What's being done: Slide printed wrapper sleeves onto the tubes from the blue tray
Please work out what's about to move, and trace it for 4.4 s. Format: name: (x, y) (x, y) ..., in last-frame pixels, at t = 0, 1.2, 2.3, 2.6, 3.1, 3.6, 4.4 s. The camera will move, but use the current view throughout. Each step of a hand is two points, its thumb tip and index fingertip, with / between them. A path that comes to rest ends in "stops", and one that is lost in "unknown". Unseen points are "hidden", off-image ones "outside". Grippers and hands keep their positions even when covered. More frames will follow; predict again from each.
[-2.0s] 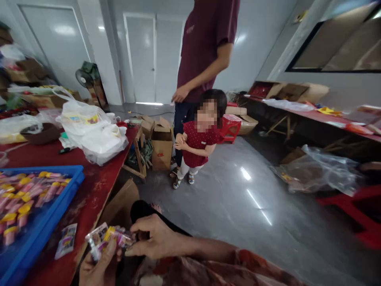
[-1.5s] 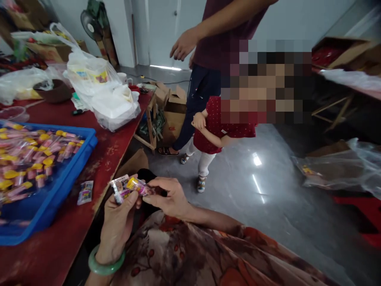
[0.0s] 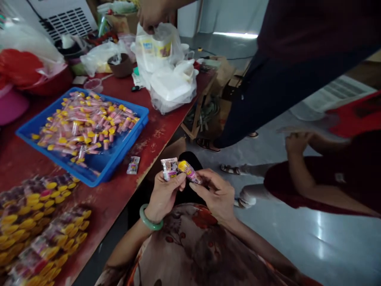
stack of printed wrapper sleeves: (170, 168) (135, 185) (133, 203) (133, 205) (135, 209) (137, 207) outside
pink tube with yellow cap: (189, 171) (161, 176) (149, 195) (148, 198) (148, 200) (147, 195) (50, 261)
left hand: (188, 173)/(185, 174) (143, 184)/(151, 181) (147, 206)/(151, 208) (149, 210)/(151, 209) (149, 213)/(154, 214) (152, 212)/(157, 212) outside/(71, 275)
right hand: (193, 182)/(195, 177) (172, 174)/(170, 161) (163, 202)/(153, 207) (163, 203)/(154, 209) (160, 206)/(155, 215) (164, 206)/(155, 214) (37, 263)/(37, 239)

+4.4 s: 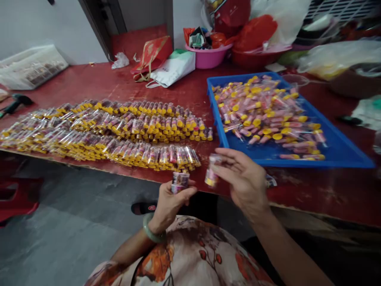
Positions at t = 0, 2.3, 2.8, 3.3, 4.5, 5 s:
stack of printed wrapper sleeves: (180, 182) hidden (290, 203) (273, 197) (278, 191) (282, 193)
pink tube with yellow cap: hidden (304, 217) (330, 260) outside (316, 236) (310, 223)
right hand: (211, 165)/(216, 151) (301, 188)/(286, 185) (316, 227)/(309, 226) outside (303, 238)/(335, 248) (296, 240)/(322, 233)

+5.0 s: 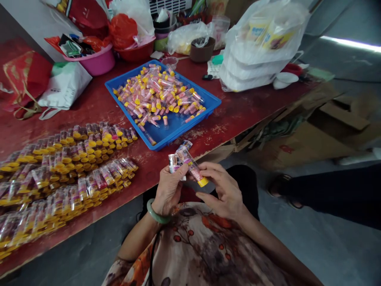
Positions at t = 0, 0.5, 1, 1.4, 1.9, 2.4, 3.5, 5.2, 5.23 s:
stack of printed wrapper sleeves: (176, 163) (188, 169) (186, 167) (190, 169) (169, 175) (146, 176) (150, 178) (108, 198) (110, 197)
pink tube with yellow cap: (196, 172) (201, 167) (199, 164) (204, 168) (182, 174) (156, 174) (161, 173) (104, 135) (112, 135)
left hand: (191, 165)/(188, 166) (206, 175)/(202, 172) (201, 171)/(201, 171) (204, 174)/(202, 175) (182, 178)/(185, 178) (156, 179)/(160, 176) (161, 179)/(164, 176) (106, 191)/(117, 186) (109, 190)/(120, 185)
right hand: (198, 188)/(201, 174) (210, 178)/(209, 174) (205, 181)/(208, 169) (201, 184)/(205, 153) (185, 186)/(182, 160) (166, 183)/(154, 170) (172, 182)/(160, 175) (104, 129)/(107, 126) (111, 125)/(114, 123)

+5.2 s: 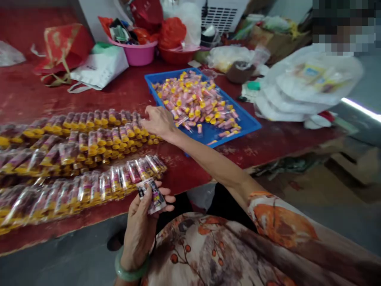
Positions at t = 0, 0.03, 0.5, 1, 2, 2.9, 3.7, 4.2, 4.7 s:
stack of printed wrapper sleeves: (152, 195) (154, 195) (195, 179) (213, 173) (248, 163) (266, 168) (281, 186) (279, 172) (285, 171)
pink tube with yellow cap: (145, 125) (153, 127) hidden hidden hidden hidden hidden hidden hidden
pink tube with yellow cap: hidden hidden hidden (276, 140) (284, 181) (291, 205) (299, 213) (309, 204) (353, 222)
left hand: (154, 188)/(160, 184) (156, 187)/(162, 183) (207, 178)/(199, 177) unknown
right hand: (148, 120)/(150, 117) (157, 118)/(158, 116) (225, 117)/(226, 113) (278, 138)/(264, 131) (284, 170)/(271, 173) (295, 190)/(276, 192) (295, 202)/(293, 206) (315, 191)/(298, 195) (340, 224)/(354, 216)

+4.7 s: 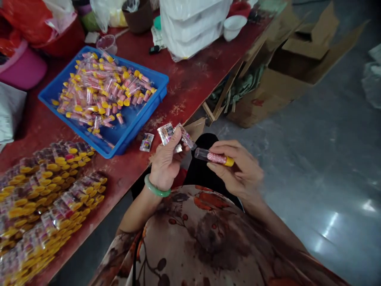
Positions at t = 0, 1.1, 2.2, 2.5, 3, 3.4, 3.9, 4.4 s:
stack of printed wrapper sleeves: (168, 136) (183, 141) (195, 137) (194, 141) (193, 139) (188, 139) (195, 140) (193, 142)
pink tube with yellow cap: (215, 157) (220, 174) (257, 163) (266, 169) (242, 168) (233, 165) (247, 162) (241, 159)
left hand: (181, 128)/(181, 131) (202, 144)/(197, 146) (215, 136)/(209, 136) (217, 139)/(210, 139) (214, 140)/(205, 138) (213, 141)/(203, 136) (223, 144)/(211, 140) (223, 149)/(211, 142)
right hand: (211, 164)/(211, 153) (205, 160)/(207, 162) (247, 167)/(259, 157) (255, 174)/(265, 163) (238, 170)/(247, 164) (230, 168)/(236, 161) (243, 165)/(244, 159) (247, 163)/(247, 157)

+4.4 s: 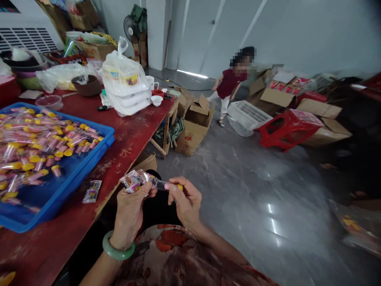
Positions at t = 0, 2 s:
pink tube with yellow cap: (167, 186) (155, 184)
right hand: (171, 188)/(170, 184) (152, 190)/(150, 182)

